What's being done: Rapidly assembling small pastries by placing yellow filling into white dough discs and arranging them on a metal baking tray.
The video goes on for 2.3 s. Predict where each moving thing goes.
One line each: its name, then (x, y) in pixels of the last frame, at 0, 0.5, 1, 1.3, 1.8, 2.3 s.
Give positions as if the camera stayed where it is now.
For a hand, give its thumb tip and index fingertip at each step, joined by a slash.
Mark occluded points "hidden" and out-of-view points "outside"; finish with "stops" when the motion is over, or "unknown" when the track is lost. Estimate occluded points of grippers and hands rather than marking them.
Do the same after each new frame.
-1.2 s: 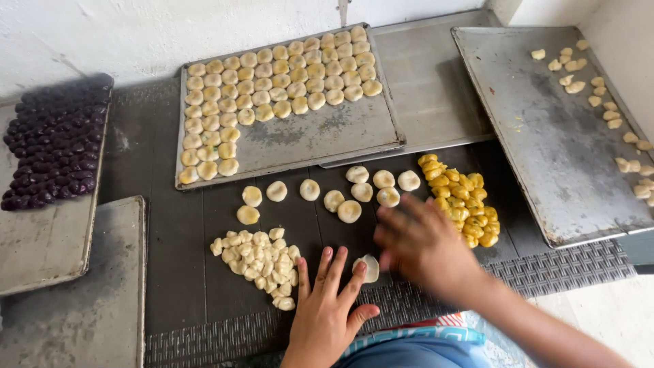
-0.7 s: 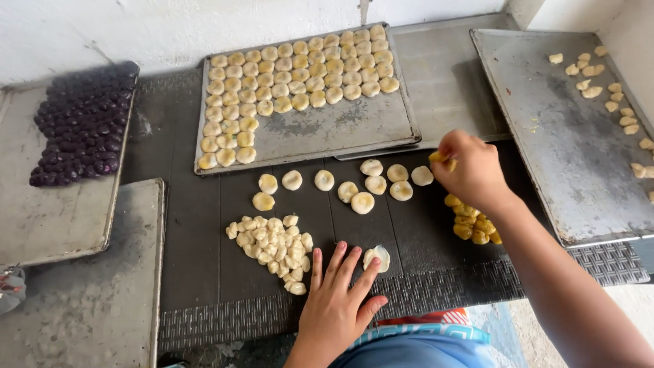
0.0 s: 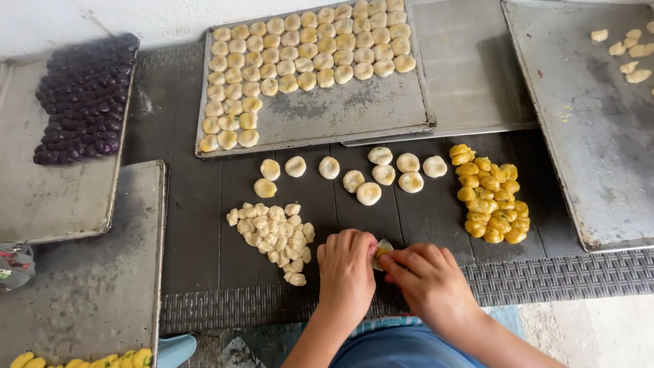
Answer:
piece of yellow filling: (381, 252) (394, 267) (388, 251) hidden hidden hidden
left hand: (371, 248)/(373, 251) (379, 268)/(377, 258) (387, 260)/(381, 242) (379, 265)/(381, 257) (383, 270)/(376, 234) (313, 240)/(315, 237)
right hand: (387, 272)/(382, 255) (395, 280)/(384, 255) (396, 253)/(378, 250) (398, 253)/(380, 237) (378, 257)/(380, 235) (386, 267)/(387, 263)

